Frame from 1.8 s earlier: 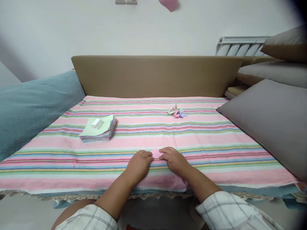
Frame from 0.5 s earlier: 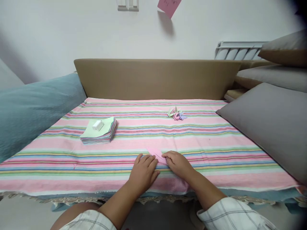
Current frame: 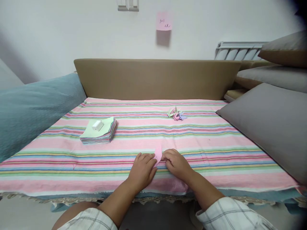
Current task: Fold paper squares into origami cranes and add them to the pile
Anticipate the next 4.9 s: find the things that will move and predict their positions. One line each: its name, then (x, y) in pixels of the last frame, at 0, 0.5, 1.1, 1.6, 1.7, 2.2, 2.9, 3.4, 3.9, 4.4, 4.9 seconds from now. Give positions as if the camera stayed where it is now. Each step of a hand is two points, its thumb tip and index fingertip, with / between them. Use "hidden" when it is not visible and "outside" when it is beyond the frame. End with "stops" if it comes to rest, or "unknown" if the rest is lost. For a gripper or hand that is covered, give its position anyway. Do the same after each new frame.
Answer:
left hand: (156, 168)/(158, 163) (152, 166)/(159, 161) (156, 166)/(156, 165) (154, 162)/(153, 165) (154, 162)/(153, 165) (153, 161)/(152, 165) (153, 161)/(159, 161) stops
right hand: (168, 162)/(160, 162) (167, 162)/(160, 159) (161, 163)/(159, 163) (160, 161)/(161, 164) (160, 160)/(161, 164) (159, 159)/(161, 163) (162, 159)/(159, 159) (166, 159)/(161, 161) (167, 160)/(161, 163) stops

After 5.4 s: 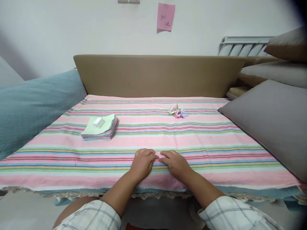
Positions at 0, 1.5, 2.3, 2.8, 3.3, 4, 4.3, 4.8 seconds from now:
pink folded origami paper: (159, 155) (159, 157) (158, 150) (155, 154) (152, 149) (154, 151) (157, 154) (158, 153)
left hand: (155, 159)/(160, 159) (156, 157)/(157, 155) (157, 149)/(154, 151) (159, 154)/(157, 155) (156, 151)/(155, 153) (157, 154)/(158, 156) (156, 155)/(161, 156) (157, 157)/(157, 158)
right hand: (165, 162)/(158, 161) (166, 161)/(159, 161) (162, 153)/(163, 152) (159, 154)/(159, 152) (159, 156)/(155, 152) (157, 156)/(155, 154) (158, 154)/(158, 154) (159, 155)/(159, 153)

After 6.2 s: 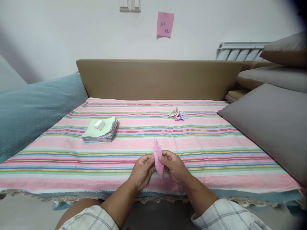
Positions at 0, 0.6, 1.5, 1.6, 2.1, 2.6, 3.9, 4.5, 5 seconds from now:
pink folded origami paper: (158, 158) (159, 160) (156, 159) (156, 158) (156, 160) (156, 162) (157, 169) (158, 171) (159, 172)
left hand: (154, 158)/(156, 159) (157, 159)/(156, 162) (157, 159)/(155, 160) (156, 159)/(154, 160) (157, 159)/(154, 154) (157, 159)/(155, 160) (162, 164)/(158, 168) (163, 166)/(156, 170) (163, 167)/(158, 171)
right hand: (160, 158)/(158, 156) (159, 159)/(158, 157) (158, 159)/(156, 159) (158, 158)/(157, 158) (157, 158)/(155, 155) (158, 158)/(158, 159) (159, 156)/(159, 158) (160, 155)/(160, 159) (159, 156)/(161, 164)

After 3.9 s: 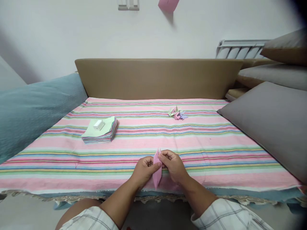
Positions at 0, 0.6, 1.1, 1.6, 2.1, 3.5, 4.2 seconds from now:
right hand: (159, 155)/(159, 157) (160, 154)/(160, 159) (159, 155)/(161, 164) (160, 154)/(161, 159) (161, 153)/(161, 160) (157, 157)/(159, 164) (157, 155)/(159, 161)

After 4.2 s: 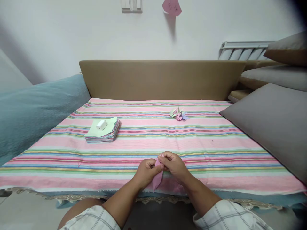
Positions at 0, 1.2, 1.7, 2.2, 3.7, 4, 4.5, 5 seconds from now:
pink folded origami paper: (158, 172) (154, 161) (152, 158) (154, 162) (165, 162) (166, 159) (160, 164) (160, 165)
left hand: (164, 166)/(161, 172) (154, 151)/(152, 158) (151, 148)/(149, 156) (155, 152)/(153, 157) (168, 174)/(163, 170) (169, 182)/(164, 177) (156, 164)/(162, 163) (156, 168)/(162, 161)
right hand: (159, 156)/(161, 161) (154, 165)/(157, 171) (152, 168)/(156, 173) (156, 162)/(158, 165) (166, 148)/(168, 154) (167, 145)/(169, 150) (155, 152)/(156, 147) (165, 161)/(159, 161)

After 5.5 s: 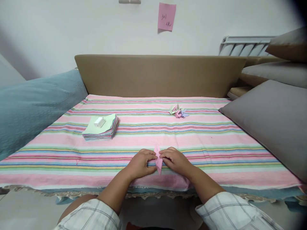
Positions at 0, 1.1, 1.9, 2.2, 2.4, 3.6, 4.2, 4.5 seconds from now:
left hand: (156, 169)/(160, 159) (156, 155)/(153, 162) (155, 155)/(153, 150) (155, 155)/(153, 147) (155, 155)/(154, 147) (156, 156)/(156, 155) (155, 156)/(155, 153) (156, 156)/(156, 157)
right hand: (163, 159)/(158, 159) (160, 154)/(161, 158) (160, 153)/(162, 157) (161, 153)/(162, 154) (160, 154)/(159, 152) (160, 154)/(160, 155) (160, 154)/(159, 149) (161, 153)/(159, 148)

